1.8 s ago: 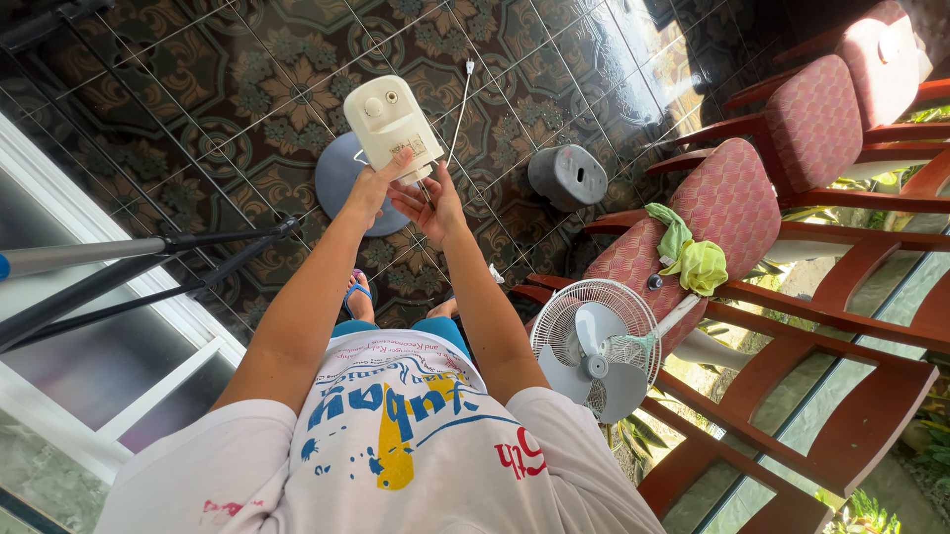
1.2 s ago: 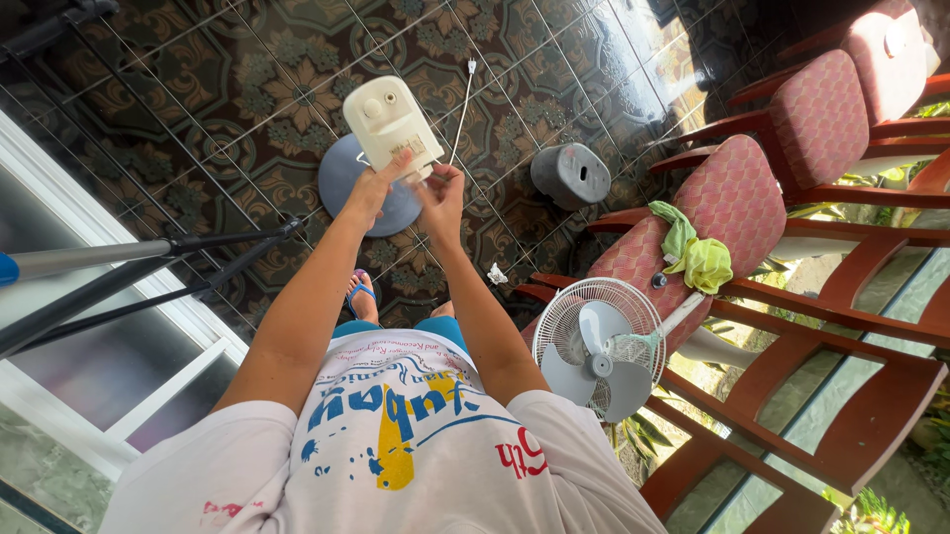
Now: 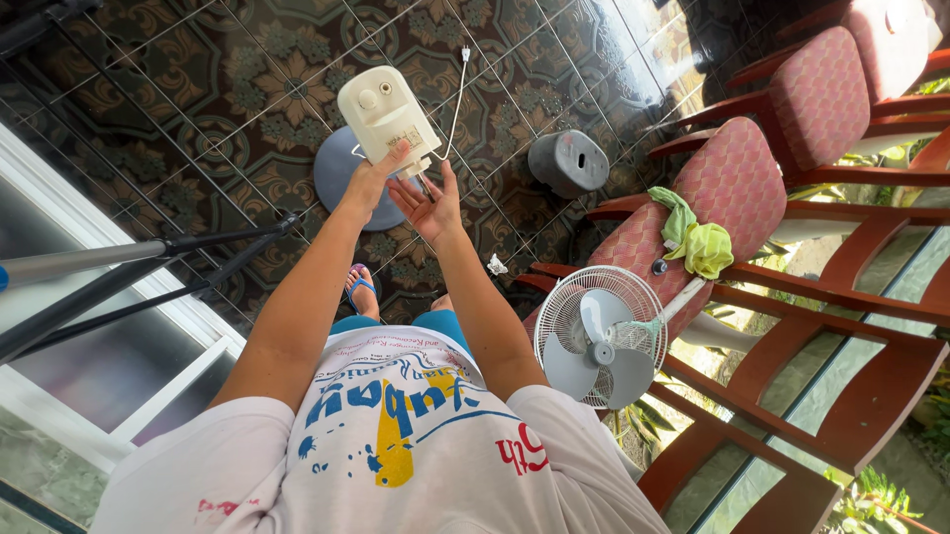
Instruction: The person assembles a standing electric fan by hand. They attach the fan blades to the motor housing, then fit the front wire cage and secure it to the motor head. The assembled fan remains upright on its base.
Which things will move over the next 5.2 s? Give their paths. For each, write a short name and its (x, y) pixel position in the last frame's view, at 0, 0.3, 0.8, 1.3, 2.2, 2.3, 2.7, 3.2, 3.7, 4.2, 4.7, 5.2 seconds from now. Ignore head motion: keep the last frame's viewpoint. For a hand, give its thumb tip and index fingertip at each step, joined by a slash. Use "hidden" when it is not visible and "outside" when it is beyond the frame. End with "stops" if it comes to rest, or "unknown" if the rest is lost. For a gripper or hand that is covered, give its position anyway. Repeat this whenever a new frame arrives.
white plastic lock nut: (416, 168) (421, 170) (411, 172) (415, 170) (412, 169) (419, 168) (413, 169) (414, 171) (420, 181) (493, 275) (578, 370) (571, 351)
gray three-blade fan propeller: (601, 353) (601, 353) (601, 353) (601, 353) (601, 353) (601, 353) (601, 353) (601, 353) (601, 353) (601, 353) (601, 353) (579, 333)
white rear wire fan guard: (600, 337) (600, 337) (600, 337) (600, 337) (600, 337) (600, 337) (600, 337) (600, 337) (600, 337) (600, 337) (600, 337) (594, 317)
left hand: (398, 148)/(400, 157) (402, 149)/(402, 155) (400, 149)/(406, 154) (399, 147)/(400, 153) (400, 145)/(404, 152) (400, 146)/(402, 153) (397, 146)/(401, 151) (397, 146)/(398, 153) (394, 150)/(393, 155) (369, 204)/(389, 210) (524, 304)/(515, 300) (525, 302)/(515, 285)
right hand: (441, 164)/(423, 173) (417, 173)/(428, 164) (429, 162)/(416, 166) (443, 165)/(423, 170) (422, 167)/(419, 163) (412, 174)/(425, 160) (432, 161)/(415, 168) (426, 165)/(424, 160) (406, 190)/(430, 171) (495, 273)/(502, 261) (578, 354)/(576, 356) (569, 347)/(572, 347)

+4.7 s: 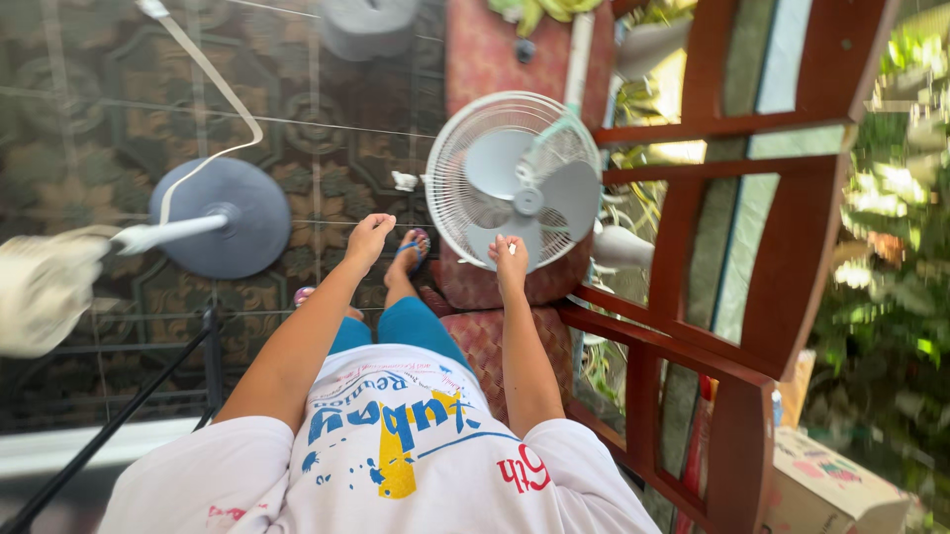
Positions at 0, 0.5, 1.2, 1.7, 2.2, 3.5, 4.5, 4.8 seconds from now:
white plastic lock nut: (511, 248) (520, 229) (553, 304) (556, 310) (560, 306) (539, 216) (405, 125) hidden
gray three-blade fan propeller: (527, 202) (510, 204) (551, 274) (556, 279) (559, 277) (530, 187) (492, 194) (492, 194)
white rear wire fan guard: (512, 181) (495, 177) (496, 176) (499, 178) (510, 175) (320, 70) (259, 191) (124, 208)
left hand: (391, 217)/(390, 219) (417, 212)/(400, 201) (411, 203)/(400, 203) (404, 201)/(397, 205) (426, 184)/(415, 194) (218, 156)/(214, 152) (104, 247)/(106, 231) outside
right hand: (497, 231)/(500, 233) (511, 226)/(521, 223) (547, 292)/(548, 289) (552, 294)/(551, 293) (554, 291)/(554, 290) (528, 208)/(551, 205) (393, 139)/(406, 113) (278, 104)/(286, 115)

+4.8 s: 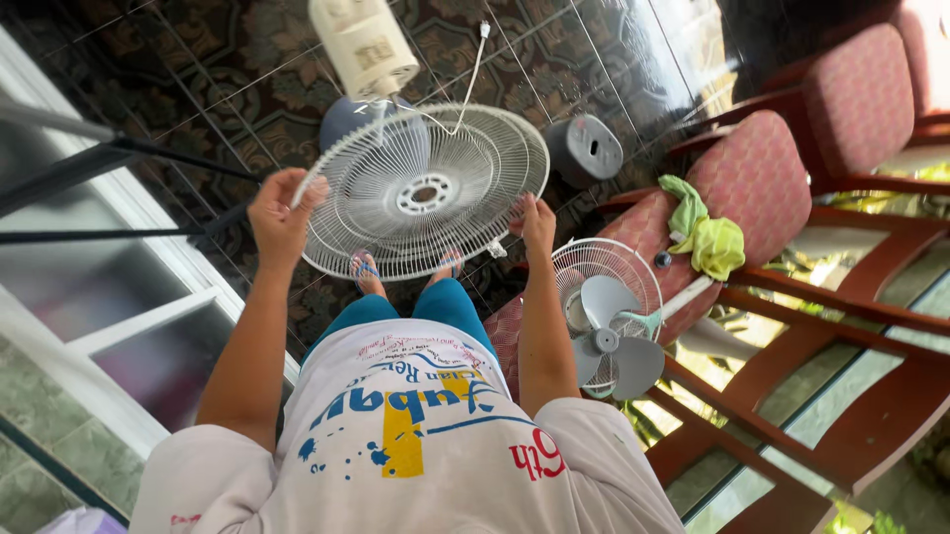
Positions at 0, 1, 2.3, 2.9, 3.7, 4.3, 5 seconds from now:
white rear wire fan guard: (425, 193) (387, 112) (375, 71) (376, 68) (377, 67) (404, 120) (407, 83)
left hand: (317, 190)/(309, 177) (261, 149)/(258, 151) (248, 111)/(245, 112) (249, 103)/(247, 104) (244, 96)/(243, 89) (277, 164)/(285, 154) (349, 201)/(330, 159)
right hand: (531, 195)/(521, 198) (515, 74)/(499, 82) (509, 32)/(494, 35) (511, 33)/(495, 35) (508, 33)/(493, 41) (514, 163)/(501, 135) (528, 115)/(515, 105)

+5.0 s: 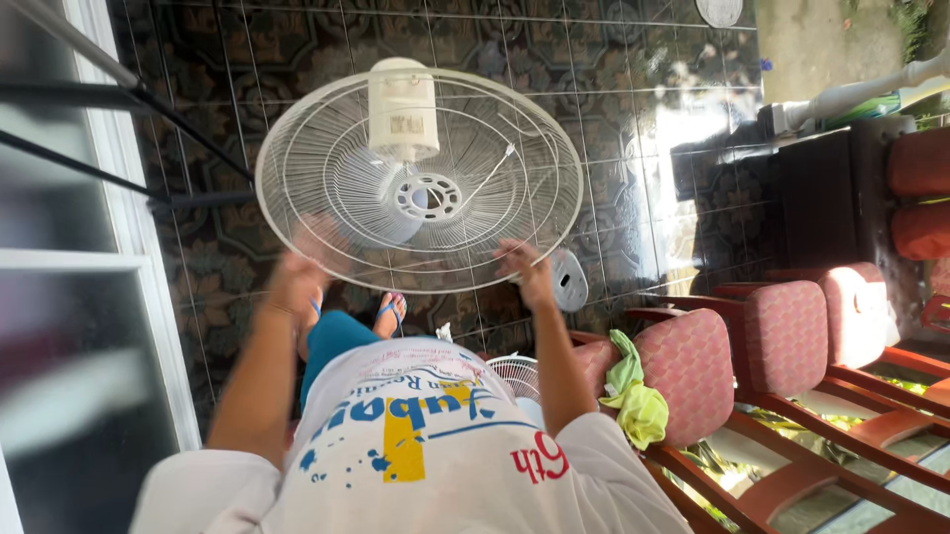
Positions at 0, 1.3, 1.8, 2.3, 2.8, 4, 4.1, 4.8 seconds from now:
white rear wire fan guard: (423, 185) (424, 158) (419, 153) (417, 152) (419, 154) (420, 165) (419, 165) (424, 150)
left hand: (328, 260)/(328, 217) (316, 168)/(313, 158) (317, 162)/(316, 156) (313, 156)/(312, 149) (311, 159)/(306, 151) (417, 184)/(423, 172) (420, 185)/(421, 171) (432, 173)/(415, 149)
right hand: (510, 250)/(503, 237) (542, 150)/(543, 141) (535, 143)/(536, 133) (534, 147)/(533, 137) (539, 158)/(537, 144) (545, 155)/(541, 145) (544, 155)/(541, 144) (545, 150)/(573, 127)

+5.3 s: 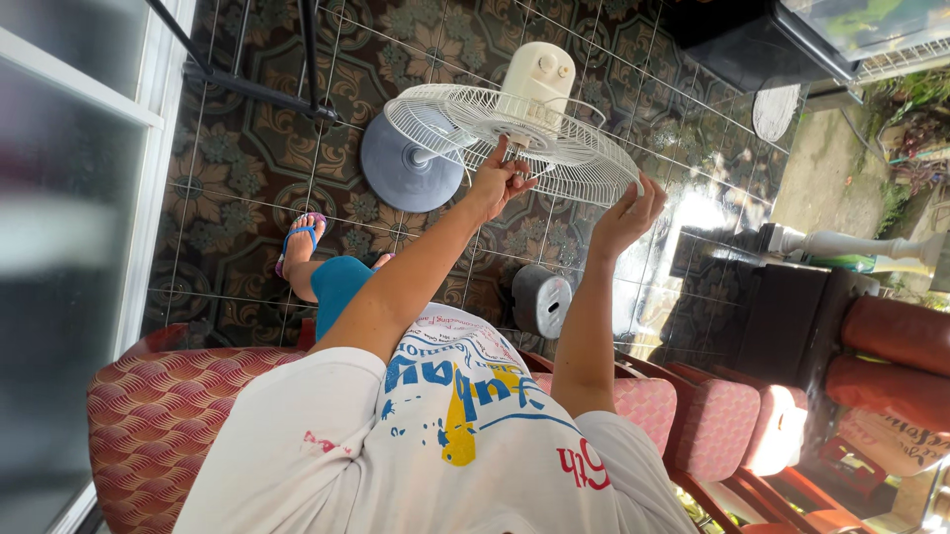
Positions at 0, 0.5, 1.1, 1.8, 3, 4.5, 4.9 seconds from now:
white plastic lock nut: hidden hidden hidden hidden hidden (497, 242) (518, 222)
white rear wire fan guard: (515, 139) (510, 140) (490, 148) (511, 160) (504, 170) stops
left hand: (512, 164)/(505, 136) (499, 164)/(494, 138) (493, 169)/(492, 140) (498, 179)/(508, 163) (494, 183)/(494, 175) (512, 172)/(507, 169) (507, 173)/(501, 170)
right hand: (636, 184)/(637, 174) (632, 174)/(635, 163) (616, 218)/(637, 206) (618, 204)/(634, 199) (621, 203)/(625, 201) (512, 252)/(512, 233) (515, 228)/(527, 218)

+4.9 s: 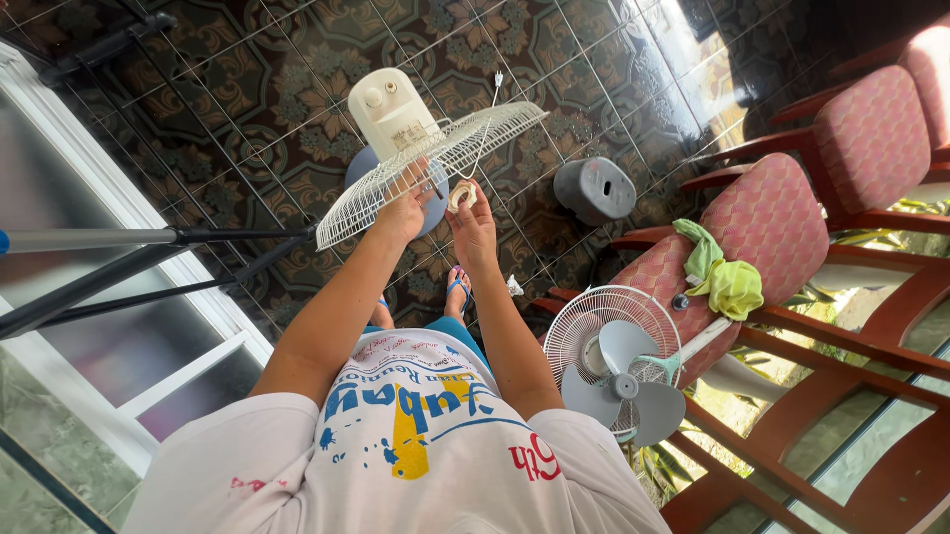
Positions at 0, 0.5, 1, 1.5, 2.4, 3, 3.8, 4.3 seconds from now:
white plastic lock nut: (463, 196) (446, 184) (447, 176) stops
left hand: (419, 167)/(419, 163) (426, 169)/(424, 165) (425, 171)/(423, 170) (429, 161)/(431, 169) (446, 246)/(450, 227) (373, 190)/(393, 155) (360, 201)/(380, 163) (364, 207)/(381, 176)
right hand: (464, 205)/(470, 183) (426, 194)/(454, 176) (424, 175)/(446, 162) (424, 178)/(443, 165) (421, 174)/(444, 165) (427, 164)/(442, 164) (420, 168)/(438, 163) (423, 174)/(445, 163)

